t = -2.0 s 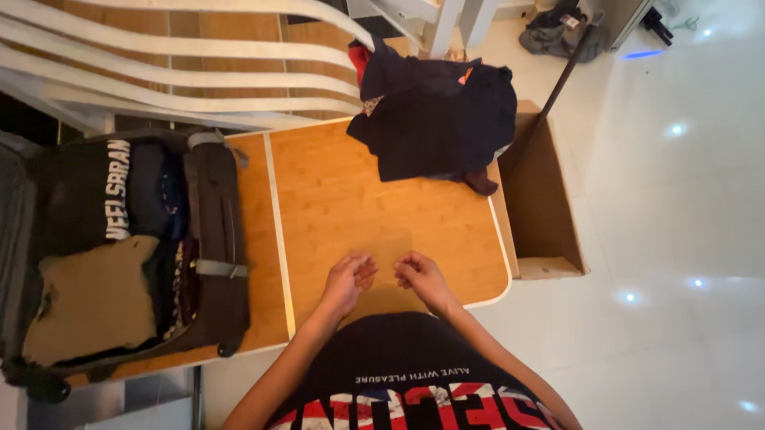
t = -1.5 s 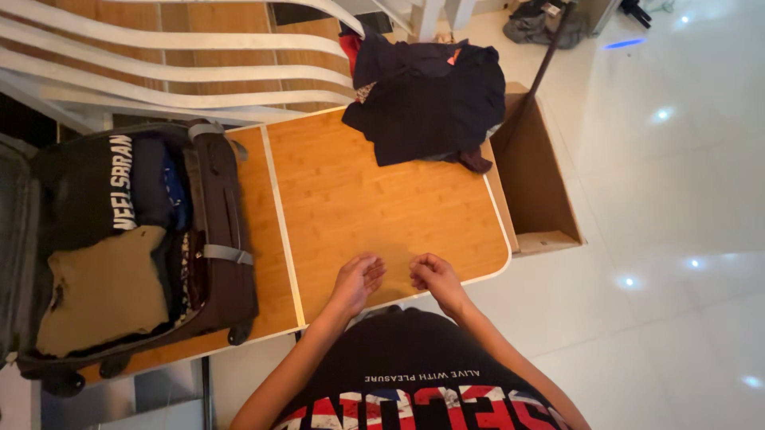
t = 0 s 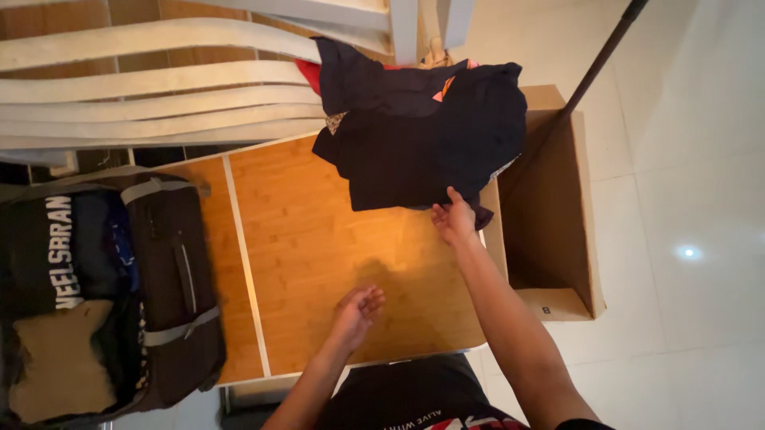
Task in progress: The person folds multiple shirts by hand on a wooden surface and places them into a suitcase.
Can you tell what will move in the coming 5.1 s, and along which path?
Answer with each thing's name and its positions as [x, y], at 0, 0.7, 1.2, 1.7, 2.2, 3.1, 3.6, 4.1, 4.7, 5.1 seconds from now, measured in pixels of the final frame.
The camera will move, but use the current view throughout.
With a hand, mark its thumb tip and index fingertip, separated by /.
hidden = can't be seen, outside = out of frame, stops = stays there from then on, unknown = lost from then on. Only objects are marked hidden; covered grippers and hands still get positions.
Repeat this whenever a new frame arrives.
black T-shirt with patterned trim: [424, 153] [391, 179] [346, 268] [294, 331] [310, 330] [221, 395] [220, 392] [175, 426] [206, 417] [214, 399]
left hand: [366, 290]/[373, 286] [356, 252]/[376, 254] [331, 283]/[344, 278] [278, 335]/[279, 321] [289, 329]/[296, 316] [281, 328]/[288, 322] [223, 320]/[232, 318] [272, 388]/[248, 339] [191, 382]/[210, 367] [195, 356]/[164, 324]
right hand: [450, 187]/[447, 197] [420, 221]/[420, 218] [335, 324]/[346, 332] [296, 382]/[305, 384] [407, 290]/[438, 278] [311, 351]/[303, 330] [303, 338]/[294, 324] [270, 343]/[261, 334] [297, 344]/[286, 328] [302, 341]/[289, 326]

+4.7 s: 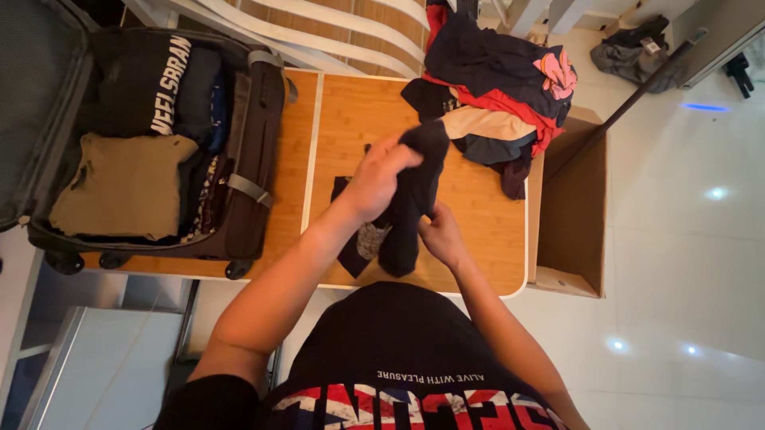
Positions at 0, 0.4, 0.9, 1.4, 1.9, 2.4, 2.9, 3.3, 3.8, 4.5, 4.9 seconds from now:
black T-shirt with patterned trim: [400, 201] [414, 186] [416, 213] [409, 207] [412, 198] [401, 197] [399, 202] [420, 130] [410, 170] [395, 194] [386, 196]
left hand: [417, 156]/[436, 150] [386, 159]/[368, 123] [381, 195]/[395, 196] [365, 187]/[373, 184] [368, 172]/[377, 172] [334, 196]/[335, 192] [351, 199]/[355, 194] [350, 112]/[357, 104] [318, 221]/[324, 223] [320, 237]/[328, 238] [316, 265]/[299, 257]
right hand: [409, 218]/[408, 199] [463, 188]/[452, 174] [427, 175]/[421, 178] [392, 252]/[401, 225] [410, 203]/[413, 192] [459, 188]/[440, 181] [447, 178]/[419, 179] [498, 80]/[489, 71] [405, 220]/[415, 221] [412, 242]/[413, 241] [404, 254]/[397, 226]

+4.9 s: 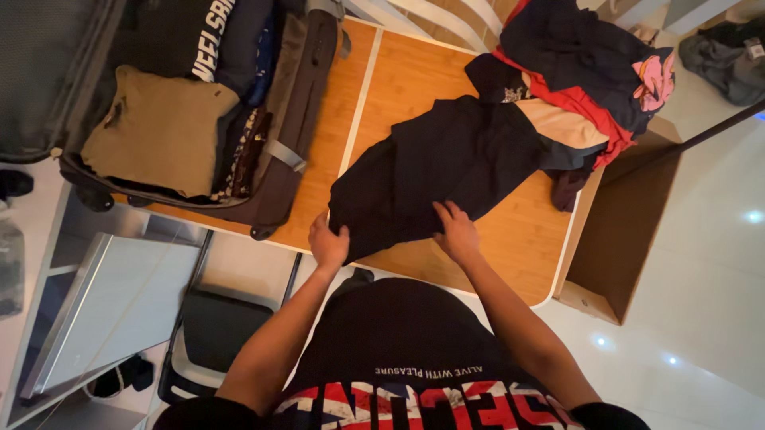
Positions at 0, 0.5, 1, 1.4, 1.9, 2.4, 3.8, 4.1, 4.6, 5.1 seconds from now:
black T-shirt with patterned trim: [433, 172] [439, 189] [440, 202] [427, 205] [407, 170] [408, 136] [440, 178] [453, 189] [479, 207] [483, 207]
left hand: [344, 227]/[328, 215] [393, 186]/[386, 172] [399, 171]/[394, 159] [402, 176]/[396, 172] [340, 126]/[334, 132] [356, 178]/[343, 164] [367, 239]/[359, 234] [443, 228]/[440, 221] [548, 234]/[549, 232] [551, 225]/[550, 227]
right hand: [437, 236]/[437, 206] [441, 268]/[447, 261] [446, 235]/[456, 233] [421, 175]/[447, 149] [467, 120]/[463, 129] [444, 184]/[443, 161] [442, 258]/[445, 241] [483, 259]/[496, 256] [549, 252]/[578, 242] [572, 305]/[571, 304]

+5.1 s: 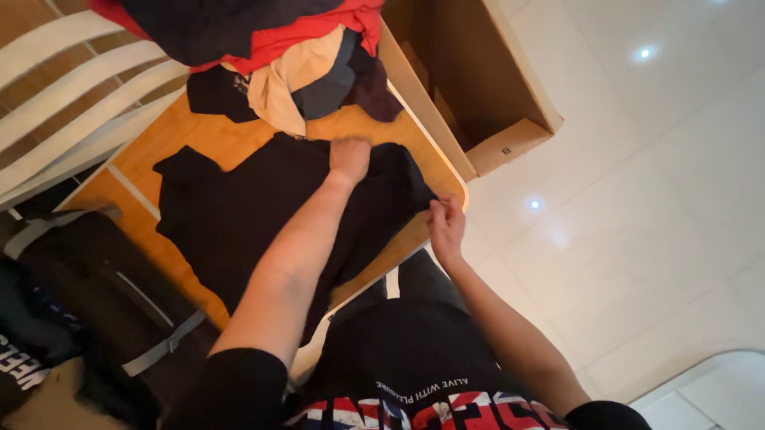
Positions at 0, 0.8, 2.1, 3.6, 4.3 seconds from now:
black T-shirt with patterned trim: [287, 221] [303, 221] [267, 237] [253, 242] [256, 235]
left hand: [363, 148]/[367, 147] [401, 178]/[401, 167] [241, 289]/[223, 278] [225, 328]/[229, 320] [246, 309]/[229, 306]
right hand: [434, 202]/[435, 200] [451, 208]/[461, 209] [280, 257]/[268, 236] [287, 302]/[284, 298] [280, 316]/[271, 296]

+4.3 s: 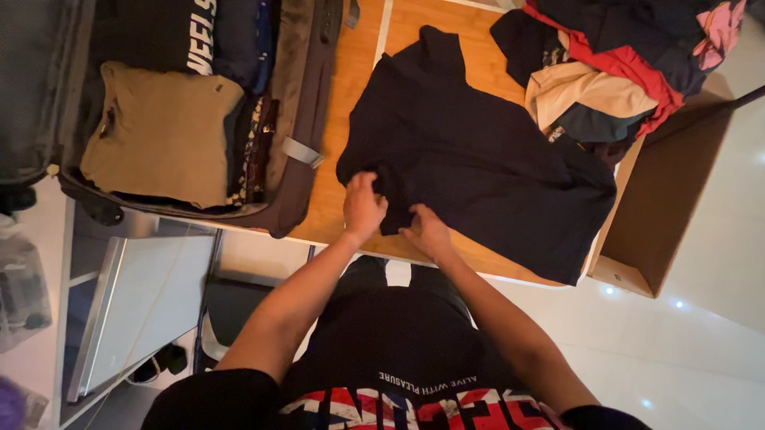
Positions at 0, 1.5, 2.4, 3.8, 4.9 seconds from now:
black T-shirt with patterned trim: [466, 161] [503, 160] [472, 156] [493, 178] [485, 178]
left hand: [380, 198]/[370, 181] [488, 224]/[486, 207] [428, 189]/[431, 201] [401, 195]/[398, 181] [366, 202]/[367, 186]
right hand: [404, 230]/[415, 210] [600, 244]/[602, 245] [589, 240]/[584, 246] [431, 236]/[437, 242] [472, 235]/[480, 228]

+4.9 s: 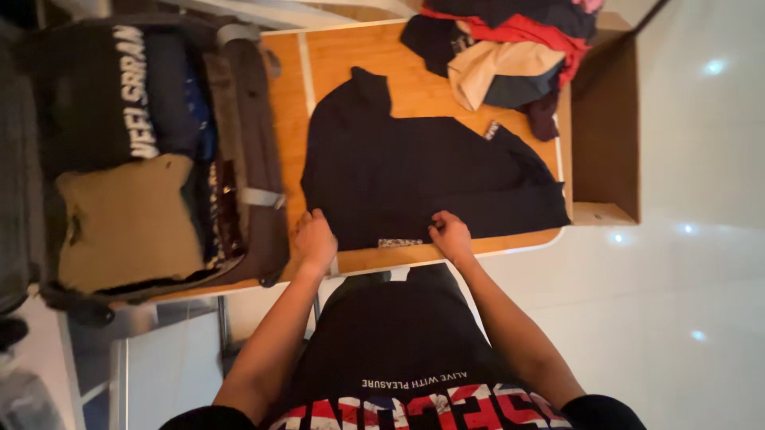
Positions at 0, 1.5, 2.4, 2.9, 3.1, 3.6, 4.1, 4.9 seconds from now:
black T-shirt with patterned trim: [421, 173] [459, 167] [442, 169] [444, 165] [443, 161] [443, 168] [451, 164] [408, 158]
left hand: [323, 233]/[319, 218] [453, 139]/[456, 106] [488, 200]/[488, 186] [477, 184]/[474, 178] [463, 187]/[457, 174] [494, 175]/[493, 164] [536, 172]/[549, 157] [346, 191]/[341, 185]
right hand: [431, 227]/[435, 218] [581, 114]/[595, 109] [552, 191]/[555, 178] [555, 167]/[560, 166] [558, 179]/[570, 172] [559, 219]/[564, 226] [571, 221]/[584, 218] [417, 178]/[419, 168]

